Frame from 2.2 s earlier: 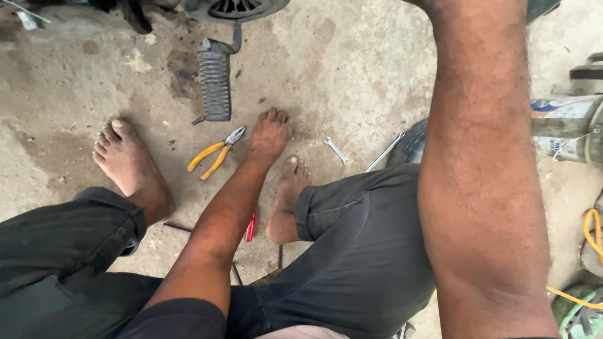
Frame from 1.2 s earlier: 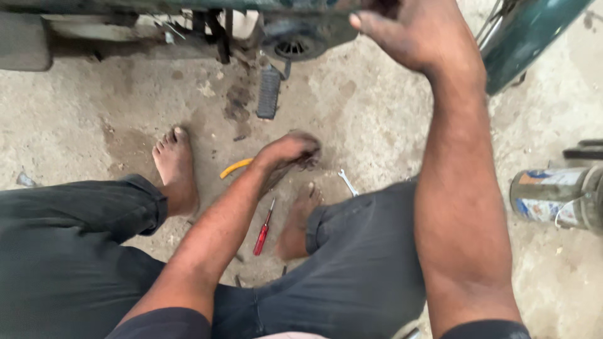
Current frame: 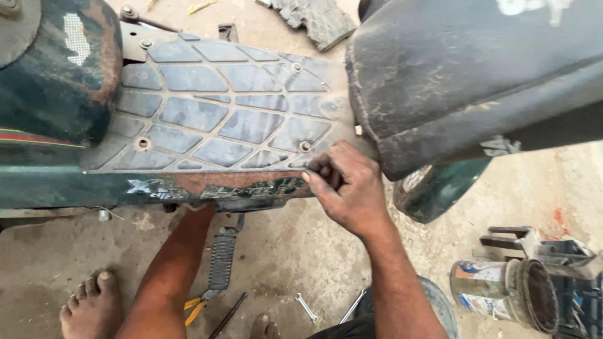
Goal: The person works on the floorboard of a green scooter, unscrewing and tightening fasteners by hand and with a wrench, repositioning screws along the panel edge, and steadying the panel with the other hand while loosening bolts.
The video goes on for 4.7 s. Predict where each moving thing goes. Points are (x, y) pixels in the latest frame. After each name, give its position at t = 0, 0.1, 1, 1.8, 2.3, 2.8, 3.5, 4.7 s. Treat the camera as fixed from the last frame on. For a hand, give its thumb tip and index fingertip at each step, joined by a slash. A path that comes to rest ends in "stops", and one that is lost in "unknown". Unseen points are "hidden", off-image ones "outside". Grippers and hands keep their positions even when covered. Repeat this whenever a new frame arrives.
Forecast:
left hand: (227, 159)/(224, 153) (229, 163)/(225, 157) (209, 204)/(206, 198) (233, 187)/(229, 181) (225, 191)/(222, 184) (149, 246)/(145, 245) outside outside
right hand: (307, 173)/(318, 171) (306, 174)/(317, 169) (310, 184)/(326, 188) (308, 185)/(324, 183) (306, 185)/(321, 182) (93, 225)/(125, 192) outside outside

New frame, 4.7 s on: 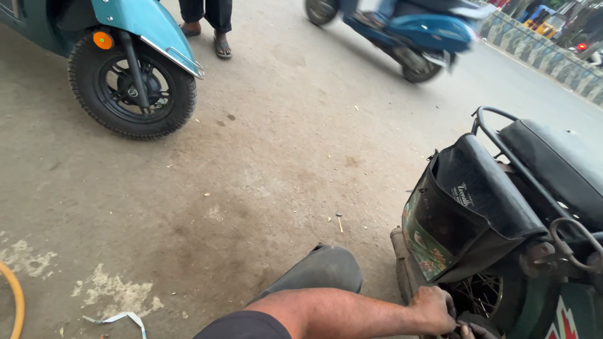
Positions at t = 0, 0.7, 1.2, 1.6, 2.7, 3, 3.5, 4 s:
left hand: (456, 322)/(454, 316) outside/(465, 338) (469, 338)/(469, 334) outside outside outside outside outside
right hand: (460, 307)/(462, 306) outside outside outside outside outside outside outside

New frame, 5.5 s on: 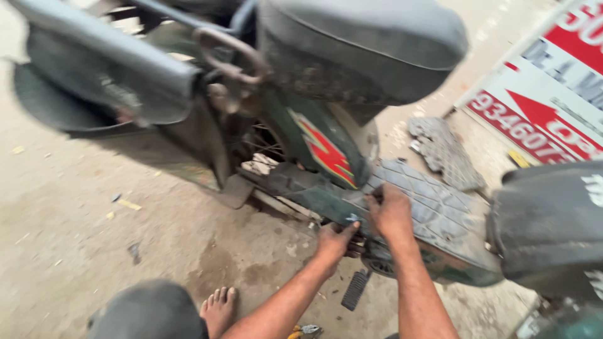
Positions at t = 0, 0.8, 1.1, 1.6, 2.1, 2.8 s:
left hand: (356, 223)/(358, 231) (338, 207)/(343, 215) (334, 215)/(333, 218) (328, 216)/(327, 218) (325, 224)/(327, 228) (338, 223)/(339, 227)
right hand: (367, 197)/(375, 195) (362, 185)/(374, 186) (360, 187)/(373, 190) (358, 186)/(369, 185) (359, 189)/(370, 190) (361, 191)/(371, 188)

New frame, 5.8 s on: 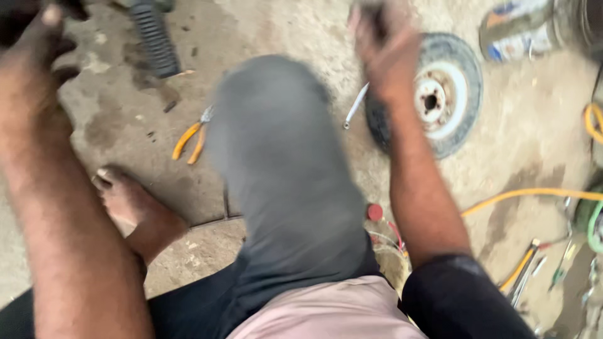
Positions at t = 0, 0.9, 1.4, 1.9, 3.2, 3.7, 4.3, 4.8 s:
long silver open-end wrench: (356, 105) (346, 130) (350, 116) hidden outside outside outside outside
left hand: (54, 27)/(40, 15) (61, 46)/(39, 26) outside outside outside outside outside outside
right hand: (360, 18)/(370, 17) (334, 139)/(344, 139) (302, 116)/(306, 104) (316, 26)/(323, 15) outside outside outside outside

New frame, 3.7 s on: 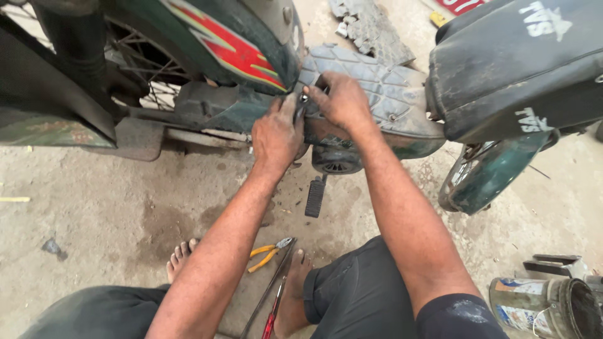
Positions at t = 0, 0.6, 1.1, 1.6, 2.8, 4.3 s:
long silver open-end wrench: (318, 91) (314, 95) (303, 99) (302, 102) (314, 97) (305, 104)
right hand: (307, 91)/(320, 88) (316, 97)/(314, 90) (293, 132)/(300, 121) (282, 113)/(286, 116) (315, 95)/(330, 99) (296, 109)/(306, 108)

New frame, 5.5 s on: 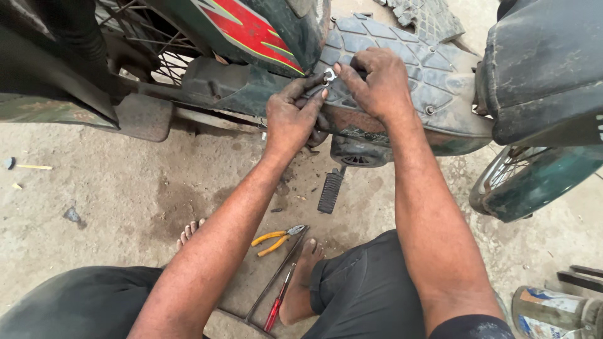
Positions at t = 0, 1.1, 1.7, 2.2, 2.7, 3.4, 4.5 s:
long silver open-end wrench: (334, 73) (334, 78) (320, 88) (367, 72) (340, 71) (338, 82) (339, 78)
left hand: (324, 93)/(324, 77) (327, 97)/(319, 82) (334, 86)/(331, 66) (332, 92)/(322, 73) (325, 91)/(324, 79) stops
right hand: (336, 68)/(357, 73) (339, 56)/(360, 59) (300, 94)/(320, 79) (347, 64)/(359, 67) (347, 65)/(367, 73) (342, 77)/(366, 83) (351, 75)/(363, 78)

